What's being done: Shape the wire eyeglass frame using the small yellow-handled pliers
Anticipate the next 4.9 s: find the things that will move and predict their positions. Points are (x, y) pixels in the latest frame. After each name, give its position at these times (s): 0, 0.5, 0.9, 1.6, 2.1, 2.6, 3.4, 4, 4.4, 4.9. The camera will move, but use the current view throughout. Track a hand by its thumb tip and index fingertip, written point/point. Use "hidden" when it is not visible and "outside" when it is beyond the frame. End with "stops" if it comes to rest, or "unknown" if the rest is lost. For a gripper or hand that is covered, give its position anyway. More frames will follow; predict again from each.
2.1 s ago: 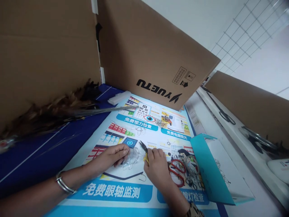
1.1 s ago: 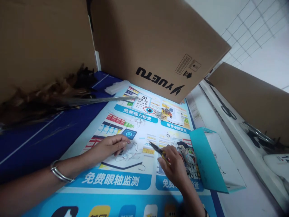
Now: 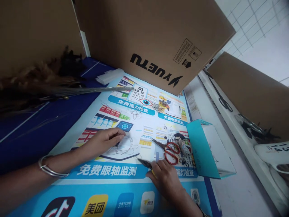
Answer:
yellow-handled pliers: (150, 165) (147, 158) (135, 151) (137, 149) (140, 150) (139, 150) (145, 143) (144, 145) stops
thin wire eyeglass frame: (125, 138) (128, 139) (126, 141) (127, 139) (127, 140) (128, 142) (120, 141) stops
left hand: (125, 137)/(126, 137) (125, 140)/(130, 136) (126, 140)/(124, 144) (126, 137)/(125, 141) (127, 135)/(126, 138) (128, 138)/(125, 143) (118, 143)/(118, 145) (121, 140)/(118, 145) stops
right hand: (149, 172)/(151, 168) (152, 160)/(143, 167) (140, 152)/(133, 161) (134, 158)/(137, 147) (137, 156)/(137, 149) (138, 156)/(137, 151) (144, 148)/(142, 144) (143, 149)/(141, 145) stops

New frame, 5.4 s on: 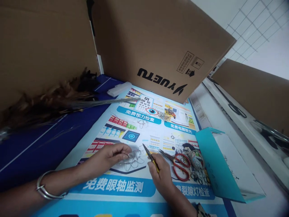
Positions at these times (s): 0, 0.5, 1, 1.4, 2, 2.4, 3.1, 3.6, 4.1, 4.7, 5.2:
thin wire eyeglass frame: (130, 154) (131, 153) (128, 154) (130, 156) (129, 156) (129, 154) (131, 154) (131, 154) (129, 153) (129, 153) (127, 148)
left hand: (128, 155)/(130, 156) (128, 152)/(131, 151) (124, 152)/(128, 155) (127, 161)/(128, 158) (126, 159)/(127, 156) (125, 157)/(128, 154) (128, 156)/(131, 155) (126, 158)/(131, 154) (128, 155)/(129, 155) (128, 150)/(126, 154) (129, 144)/(126, 149)

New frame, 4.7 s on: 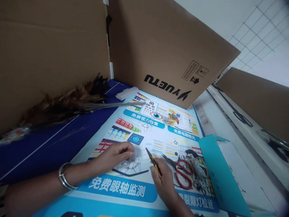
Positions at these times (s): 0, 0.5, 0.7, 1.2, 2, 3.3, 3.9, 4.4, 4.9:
thin wire eyeglass frame: (134, 156) (132, 150) (132, 150) (132, 148) (134, 148) (137, 154) (137, 156) (135, 153) (134, 151)
left hand: (133, 152)/(131, 156) (134, 146)/(131, 151) (134, 144)/(131, 150) (134, 142)/(134, 147) (133, 142)/(134, 148) (138, 148)/(136, 156) (138, 149)/(135, 156) (135, 146)/(133, 153) (134, 143)/(133, 150)

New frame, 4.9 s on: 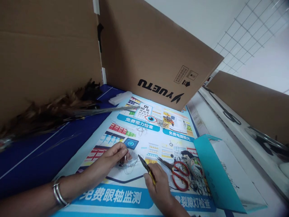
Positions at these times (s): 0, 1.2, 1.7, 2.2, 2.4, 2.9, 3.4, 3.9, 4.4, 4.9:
thin wire eyeglass frame: (128, 156) (130, 160) (130, 162) stops
left hand: (128, 147)/(127, 155) (130, 153)/(129, 161) (131, 155)/(130, 163) (130, 154)/(129, 162) (132, 155)/(129, 163) (132, 157)/(128, 164) (133, 158)/(131, 163) (133, 161)/(130, 167) stops
right hand: (147, 174)/(145, 168) (146, 173)/(145, 168) (151, 167)/(147, 169) (148, 173)/(146, 168) (146, 174)/(147, 166) (143, 175)/(145, 168) (145, 175)/(147, 166) (143, 176)/(145, 167) (143, 178)/(145, 167) (147, 174)/(148, 164)

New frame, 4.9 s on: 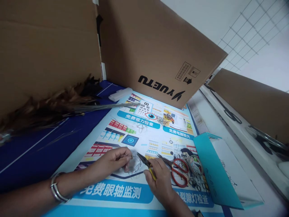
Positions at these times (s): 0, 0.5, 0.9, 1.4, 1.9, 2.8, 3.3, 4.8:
yellow-handled pliers: (147, 163) (144, 165) (143, 165) (145, 165) (143, 166) (142, 167) (142, 168) (142, 164)
right hand: (147, 170)/(148, 161) (143, 173)/(146, 162) (142, 172)/(145, 163) (143, 172)/(145, 163) (142, 174)/(145, 164) (141, 174)/(145, 165) (143, 174)/(144, 166) (142, 173)/(146, 163)

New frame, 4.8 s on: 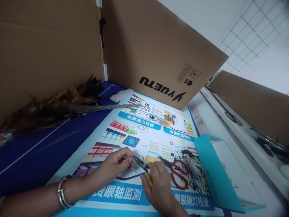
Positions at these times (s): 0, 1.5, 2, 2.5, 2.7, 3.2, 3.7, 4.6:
left hand: (136, 158)/(132, 162) (136, 161)/(132, 166) (136, 158)/(133, 164) (135, 157)/(133, 164) (135, 156)/(132, 163) (136, 159)/(131, 167) stops
right hand: (143, 175)/(147, 165) (142, 178)/(145, 174) (142, 177)/(145, 169) (143, 177)/(147, 168) (144, 177)/(148, 167) (146, 176)/(150, 167) (147, 176)/(151, 168) (146, 177)/(150, 171)

